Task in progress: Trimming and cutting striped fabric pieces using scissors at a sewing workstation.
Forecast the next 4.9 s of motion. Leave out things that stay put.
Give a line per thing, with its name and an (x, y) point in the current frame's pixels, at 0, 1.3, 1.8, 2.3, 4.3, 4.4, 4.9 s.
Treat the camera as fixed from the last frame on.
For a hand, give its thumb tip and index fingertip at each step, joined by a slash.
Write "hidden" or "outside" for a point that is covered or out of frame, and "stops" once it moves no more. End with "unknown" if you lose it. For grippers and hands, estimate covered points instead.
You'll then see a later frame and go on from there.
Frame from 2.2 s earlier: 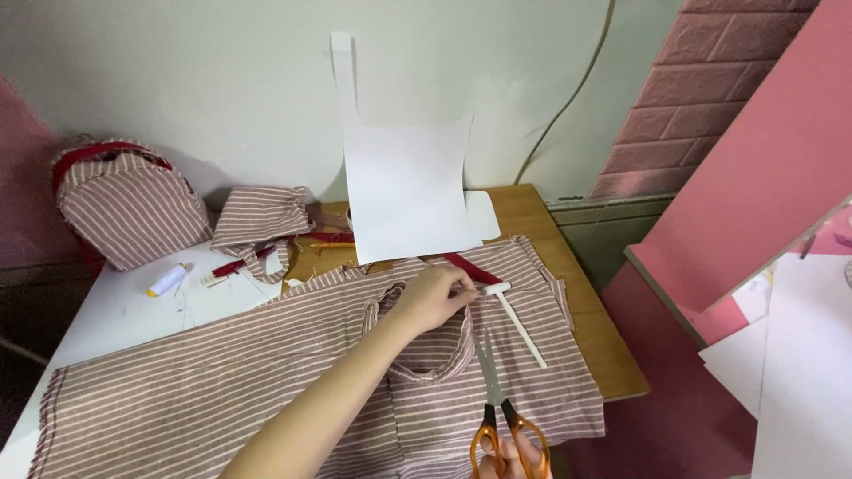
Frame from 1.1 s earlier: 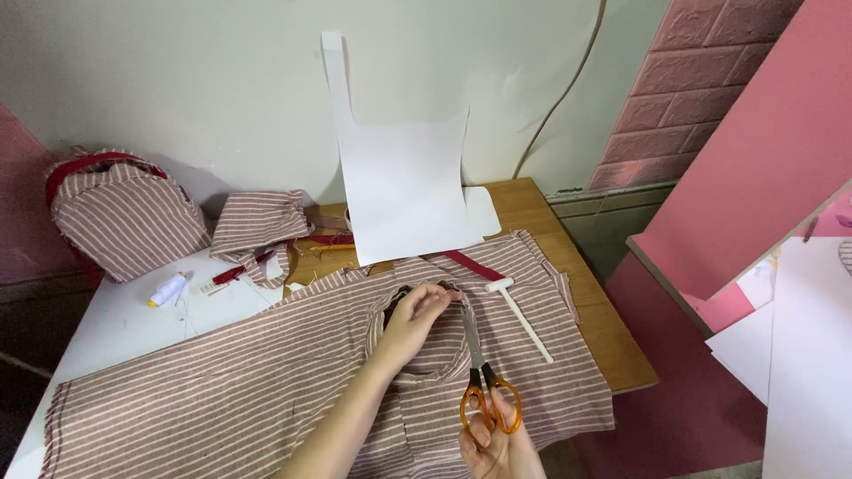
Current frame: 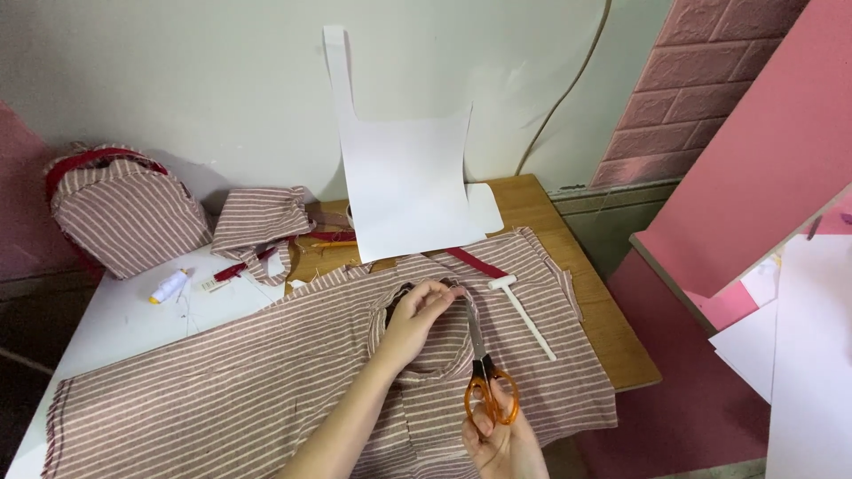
orange-handled scissors: (482, 361) hidden hidden hidden (396, 344) stops
round striped fabric pouch: (426, 333) (421, 336) (420, 330) (359, 310) hidden (444, 437) (392, 234)
left hand: (452, 294)/(458, 300) (271, 252)/(259, 236) (385, 320)/(372, 300) (303, 334)/(319, 318) (402, 427)/(411, 416) (392, 406)/(384, 379) (364, 268)/(334, 234)

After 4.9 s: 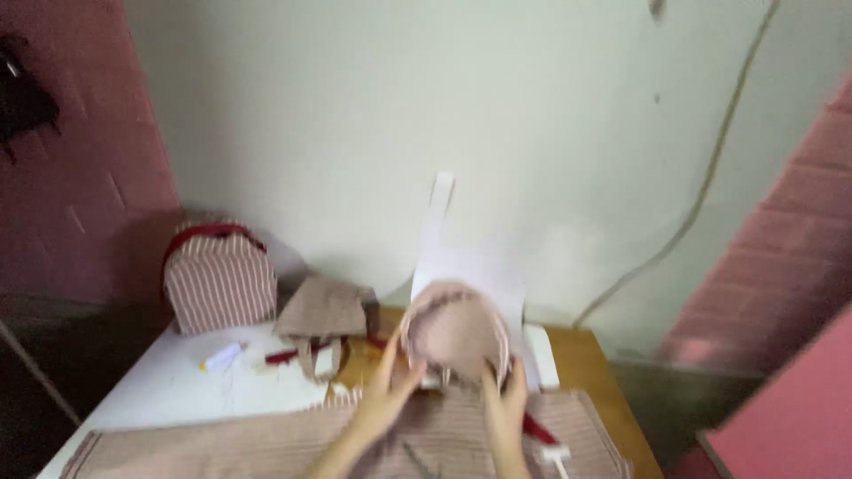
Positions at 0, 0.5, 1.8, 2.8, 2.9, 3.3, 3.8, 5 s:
round striped fabric pouch: (455, 335) (441, 331) (433, 346) (413, 352) (413, 352) (411, 353) (411, 346) (434, 343)
left hand: (431, 365)/(405, 323) (397, 342)/(396, 312) (392, 339)/(398, 315) (376, 327)/(383, 317) (376, 327)/(384, 318) (375, 327)/(382, 319) (371, 324)/(379, 316) (392, 330)/(396, 318)
right hand: (485, 360)/(495, 348) (476, 336)/(489, 315) (470, 344)/(478, 315) (440, 354)/(440, 343) (438, 358)/(438, 346) (440, 360)/(439, 355) (585, 352)/(575, 333) (478, 343)/(478, 319)

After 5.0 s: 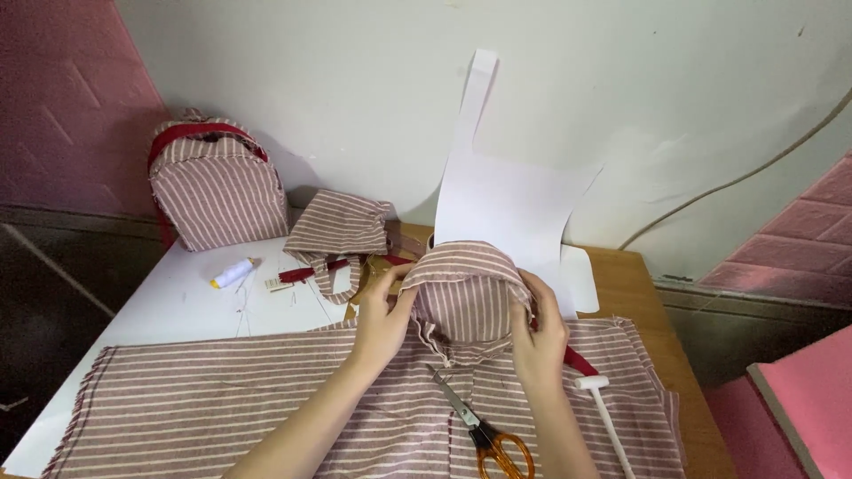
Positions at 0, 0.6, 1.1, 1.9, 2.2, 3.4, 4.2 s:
round striped fabric pouch: (466, 301) (463, 306) (462, 308) (456, 305) (450, 281) (448, 278) (458, 315)
left hand: (417, 283)/(421, 268) (420, 290)/(428, 274) (418, 285)/(422, 269) (409, 282)/(416, 268) (396, 273)/(404, 258) (395, 272)/(402, 259) (429, 304)/(422, 276)
right hand: (519, 304)/(522, 276) (518, 297)/(526, 275) (512, 299)/(518, 288) (508, 299)/(510, 292) (535, 295)/(538, 289) (505, 301)/(530, 269) (487, 322)/(509, 310)

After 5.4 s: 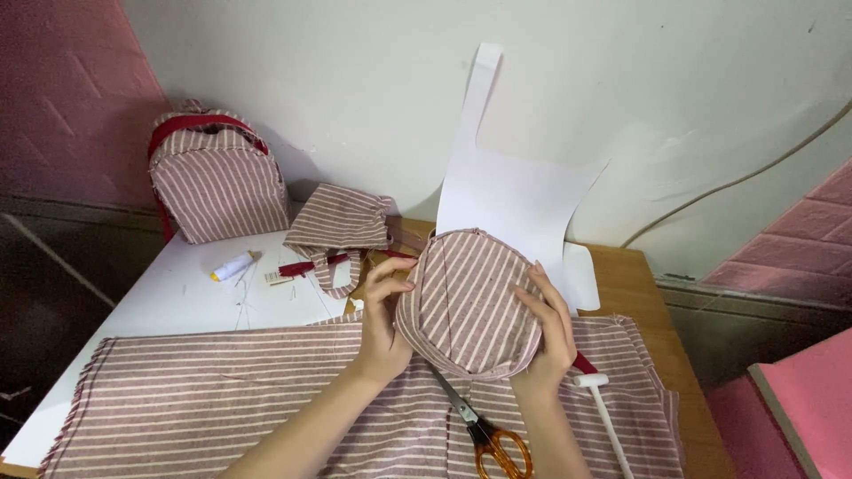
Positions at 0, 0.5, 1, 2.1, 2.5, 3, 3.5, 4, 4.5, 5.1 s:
round striped fabric pouch: (470, 303) (459, 303) (452, 299) (446, 299) (454, 301) (453, 306) (459, 306) (496, 262) (477, 269) (463, 276)
left hand: (432, 308)/(408, 285) (441, 306)/(400, 246) (436, 304)/(413, 255) (437, 300)/(409, 248) (434, 295)/(408, 242) (438, 302)/(417, 251) (437, 298)/(415, 245) (447, 296)/(428, 253) (406, 268)/(414, 252) (401, 259)/(413, 245)
right hand: (500, 313)/(519, 289) (489, 316)/(508, 290) (487, 314)/(500, 291) (492, 312)/(490, 293) (490, 312)/(498, 291) (476, 323)/(495, 292) (481, 321)/(502, 289) (496, 294)/(523, 266) (451, 324)/(494, 280) (449, 336)/(487, 295)

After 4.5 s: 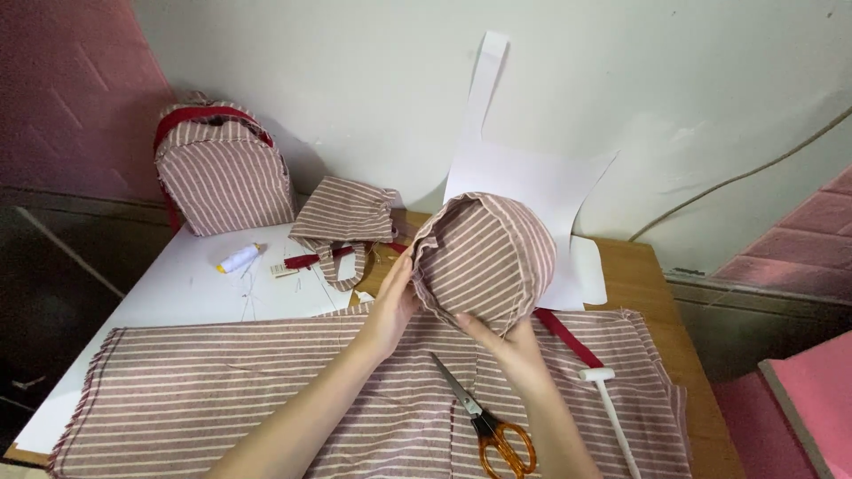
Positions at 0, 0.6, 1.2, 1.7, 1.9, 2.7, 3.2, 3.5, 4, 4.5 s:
round striped fabric pouch: (483, 263) (469, 270) (475, 265) (493, 261) (492, 264) (477, 250) (480, 268) (480, 276) (485, 275) (471, 296)
left hand: (411, 262)/(419, 245) (406, 253)/(419, 239) (413, 258)/(420, 239) (416, 262)/(424, 244) (413, 261)/(423, 245) (434, 273)/(417, 242) (465, 300)/(431, 256) (446, 303)/(441, 277) (446, 307)/(446, 272) (445, 300)/(424, 267)
right hand: (457, 318)/(500, 275) (454, 330)/(492, 290) (462, 317)/(499, 270) (466, 312)/(510, 264) (463, 312)/(501, 265) (503, 289)/(544, 261) (475, 289)/(506, 265) (472, 291)/(496, 270) (475, 294)/(495, 272) (496, 291)/(507, 273)

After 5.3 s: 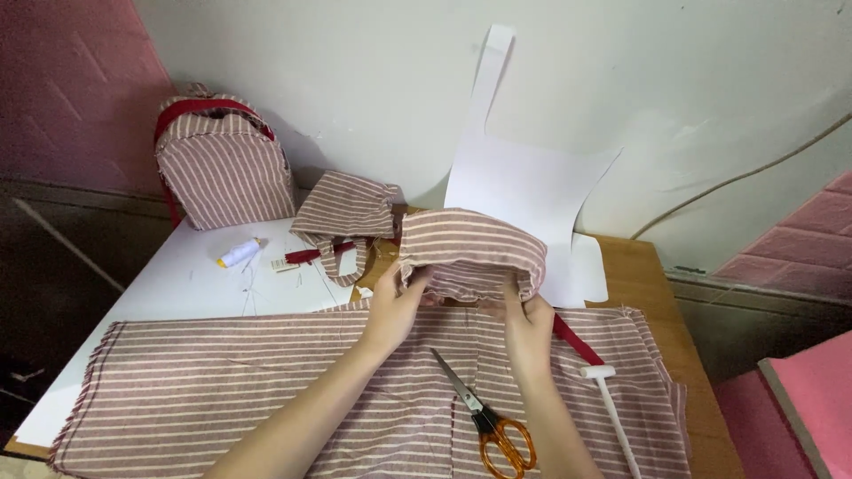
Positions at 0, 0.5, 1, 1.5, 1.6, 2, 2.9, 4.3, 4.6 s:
left hand: (438, 270)/(429, 256) (435, 274)/(429, 254) (423, 262)/(420, 255) (429, 278)/(419, 253) (432, 282)/(422, 254) (431, 287)/(427, 256) (422, 263)/(414, 256) (434, 283)/(424, 257) (436, 289)/(426, 258)
right hand: (509, 276)/(495, 285) (480, 286)/(538, 249) (477, 294)/(489, 287) (512, 287)/(517, 259) (514, 288)/(517, 262) (522, 290)/(517, 278) (540, 273)/(539, 269) (513, 291)/(513, 274) (516, 293)/(515, 284)

